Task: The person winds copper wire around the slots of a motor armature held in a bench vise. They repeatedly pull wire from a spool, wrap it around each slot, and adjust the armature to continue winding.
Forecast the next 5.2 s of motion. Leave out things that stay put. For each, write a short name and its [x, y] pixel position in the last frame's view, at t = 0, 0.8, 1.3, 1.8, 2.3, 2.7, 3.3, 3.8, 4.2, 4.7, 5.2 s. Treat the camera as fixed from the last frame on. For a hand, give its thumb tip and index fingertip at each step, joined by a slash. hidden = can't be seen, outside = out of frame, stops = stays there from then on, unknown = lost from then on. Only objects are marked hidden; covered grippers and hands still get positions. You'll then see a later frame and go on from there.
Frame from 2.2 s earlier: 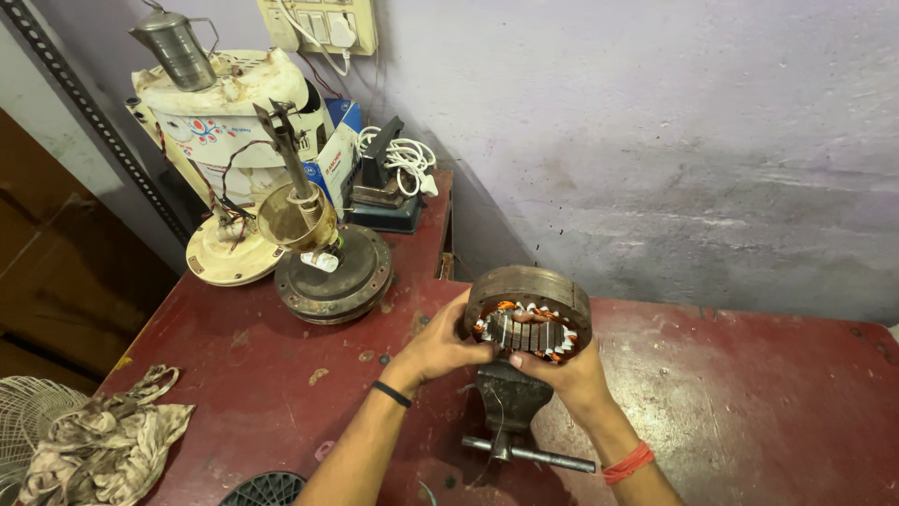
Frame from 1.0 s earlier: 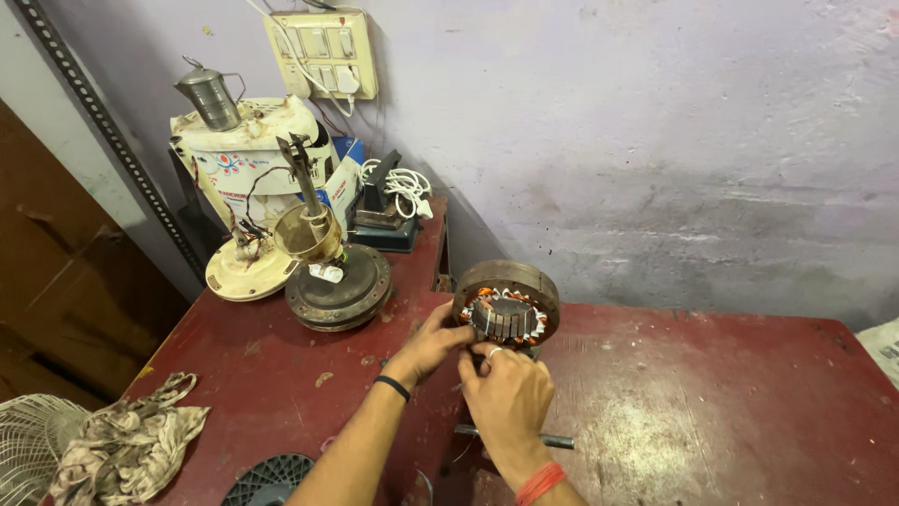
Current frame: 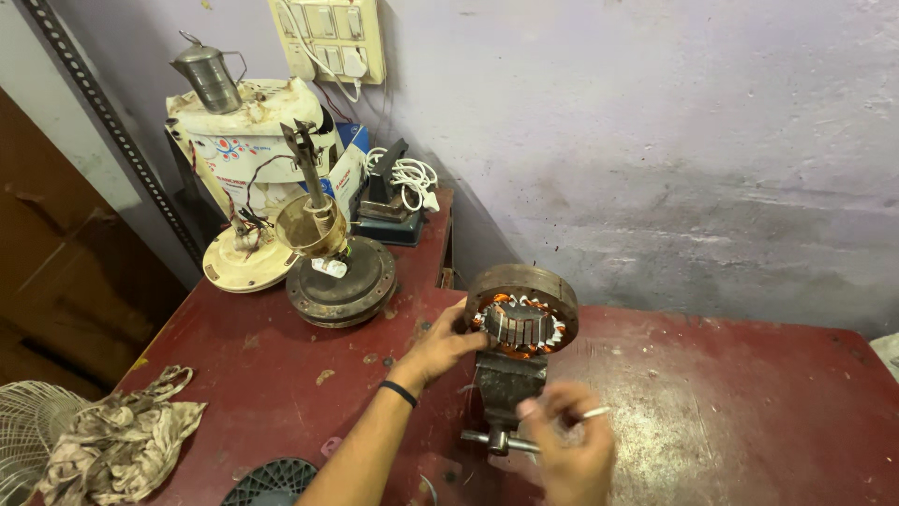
thin copper wire: [485, 379] hidden hidden hidden [476, 403] [474, 395] [465, 414] [474, 413] [500, 359] [491, 353] [498, 331]
left hand: [485, 338]/[477, 298] [484, 343]/[488, 290] [482, 340]/[488, 287] [485, 349]/[492, 291] [492, 352]/[468, 289] [474, 458]/[458, 423] [451, 491]/[451, 496] [467, 483]/[451, 500] [496, 352]/[495, 385] [491, 357]/[489, 334] [500, 343]/[496, 363]
right hand: [522, 403]/[542, 395] [501, 346]/[514, 307] [501, 349]/[512, 311] [504, 349]/[516, 314] [548, 363]/[584, 309] [513, 407]/[509, 381] [473, 396]/[476, 369] [474, 388]/[476, 373] [500, 366]/[500, 366] [504, 362]/[503, 356] [604, 314]/[599, 316]

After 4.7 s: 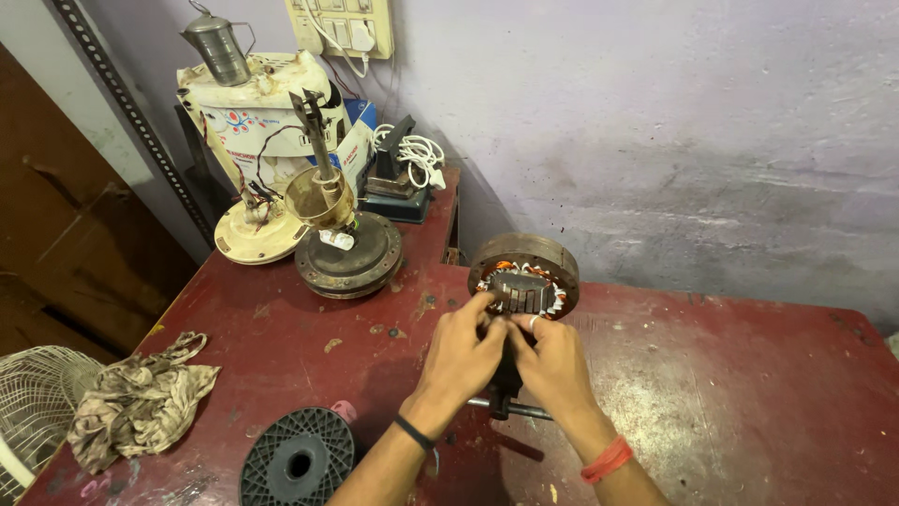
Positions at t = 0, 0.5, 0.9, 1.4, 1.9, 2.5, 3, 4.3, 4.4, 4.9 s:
thin copper wire: [497, 318] [504, 295] [502, 287] [500, 286] [508, 295] [513, 286] [507, 295] [503, 303] stops
left hand: [497, 320]/[496, 299] [506, 306]/[501, 327] [512, 281]/[512, 310] [511, 281]/[511, 307] [505, 308]/[511, 320] [503, 282]/[513, 313] [506, 326]/[500, 303] [504, 308]/[504, 336] [506, 306]/[506, 336] [507, 315]/[504, 318]
right hand: [509, 326]/[509, 322] [611, 282]/[605, 284] [601, 221]/[538, 257] [588, 240]/[534, 276] [590, 266]/[537, 282] [577, 271]/[526, 266] [604, 230]/[532, 282] [539, 253]/[531, 259] [539, 254]/[530, 258] [532, 274]/[525, 265]

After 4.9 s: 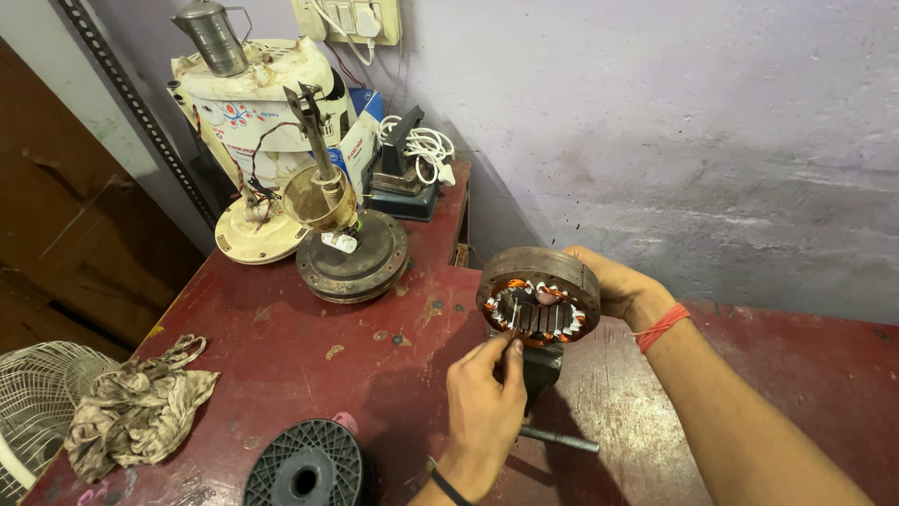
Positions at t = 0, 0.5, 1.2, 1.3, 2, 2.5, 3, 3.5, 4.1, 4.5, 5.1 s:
thin copper wire: [514, 329] [513, 333] [509, 324] [511, 324] [501, 329] [499, 338] [511, 339] [500, 337] [497, 350] [497, 354] [498, 430]
left hand: [517, 342]/[513, 343] [517, 346]/[512, 353] [505, 328]/[504, 351] [506, 329]/[503, 350] [499, 331]/[488, 362] [499, 346]/[488, 340] [513, 369]/[516, 339] [500, 337]/[484, 336] [502, 357]/[483, 352] [506, 358]/[466, 315] [512, 344]/[510, 270]
right hand: [545, 289]/[537, 277] [534, 295]/[529, 279] [536, 292]/[536, 288] [535, 296]/[536, 291] [531, 294]/[526, 289] [536, 302]/[517, 278] [538, 299]/[522, 279] [538, 297]/[522, 280] [537, 297]/[520, 271] [540, 294]/[523, 272] [580, 361]/[591, 352]

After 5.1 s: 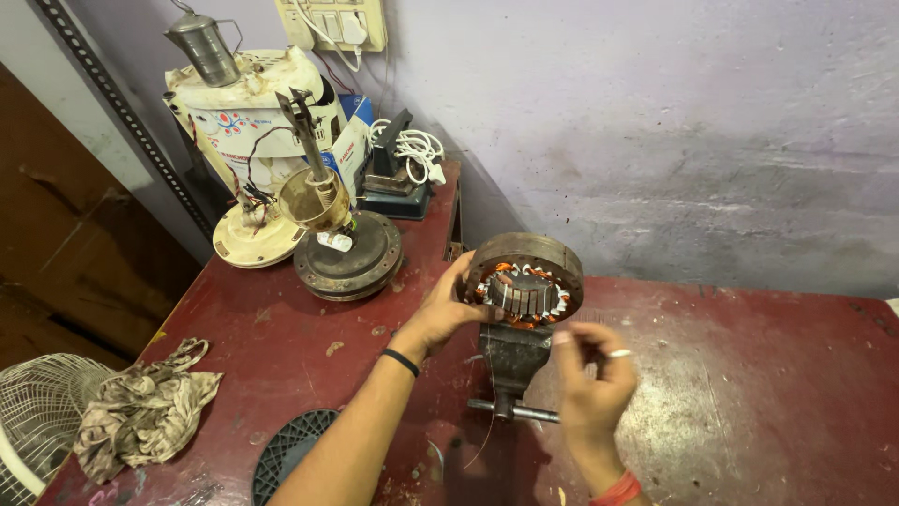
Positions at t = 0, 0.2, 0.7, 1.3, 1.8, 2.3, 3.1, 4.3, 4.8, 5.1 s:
black plastic wire spool: [291, 455] [291, 455] [291, 455] [291, 455] [291, 455] [291, 455] [291, 455] [291, 455] [291, 455] [320, 456]
thin copper wire: [490, 401] [488, 397] [482, 392] [490, 399] [489, 402] [488, 388] [489, 389] [489, 401] [487, 386] [487, 366]
left hand: [500, 319]/[496, 252] [493, 317]/[492, 256] [487, 316]/[498, 274] [495, 311]/[499, 275] [495, 312]/[495, 266] [493, 312]/[492, 261] [487, 308]/[478, 268] [495, 311]/[487, 270] [400, 456]/[376, 341] [320, 448]/[333, 395]
right hand: [562, 330]/[572, 322] [523, 328]/[531, 317] [496, 324]/[504, 316] [499, 335]/[504, 322] [501, 320]/[580, 251] [509, 310]/[524, 274] [509, 308]/[522, 275] [509, 316]/[512, 282] [517, 320]/[542, 265] [562, 427]/[564, 408]

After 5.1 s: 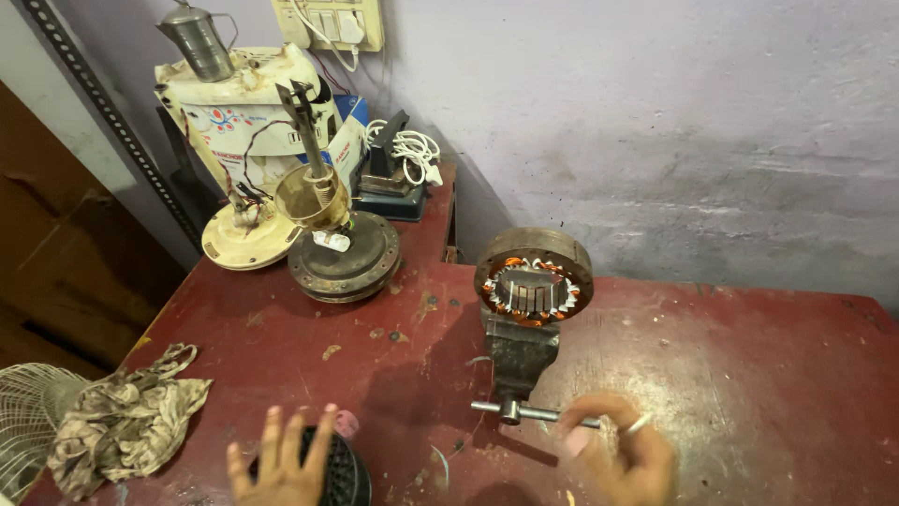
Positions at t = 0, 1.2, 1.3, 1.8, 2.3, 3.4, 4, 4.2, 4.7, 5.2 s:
black plastic wire spool: [317, 471] [311, 470] [309, 470] [330, 453] stops
thin copper wire: [492, 372] [485, 376] [486, 375] [484, 342] [487, 322] [480, 353] hidden hidden hidden [481, 361]
left hand: [316, 462]/[329, 407] outside/[328, 386] outside/[310, 388] [423, 399]/[410, 298] [489, 317]/[499, 265] [493, 313]/[500, 263] [493, 311]/[492, 253] [492, 312]/[496, 255] [488, 321]/[496, 266] [497, 367]/[445, 326]
right hand: [571, 432]/[572, 413] [569, 446]/[567, 463] [563, 463]/[570, 472] [494, 343]/[510, 332] [485, 327]/[498, 323] [559, 327]/[605, 273] [507, 313]/[521, 272] [507, 312]/[523, 270] [506, 322]/[514, 284] [579, 323]/[586, 291]

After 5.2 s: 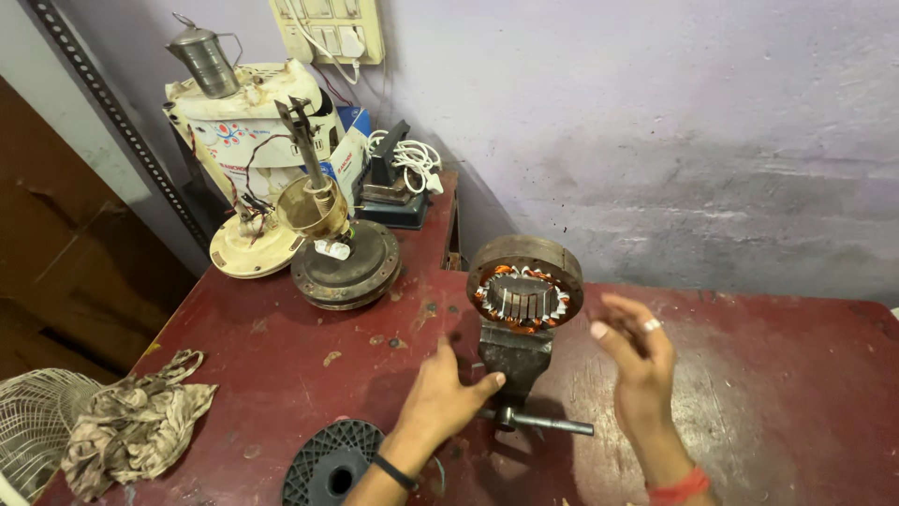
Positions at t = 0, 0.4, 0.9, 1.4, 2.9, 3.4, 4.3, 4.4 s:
thin copper wire: [482, 372] [480, 383] [484, 374] [504, 315] stops
left hand: [498, 380]/[446, 336] [480, 438]/[474, 443] [467, 420]/[462, 435] [495, 316]/[491, 343] [508, 323]/[486, 326] [507, 319]/[484, 327] [513, 325]/[500, 340] [501, 323]/[500, 340]
right hand: [582, 337]/[591, 303] [496, 381]/[488, 355] [491, 355]/[496, 342] [516, 337]/[523, 336] [578, 224]/[538, 268] [528, 278]/[516, 269] [520, 281]/[516, 278] [521, 280]/[518, 280]

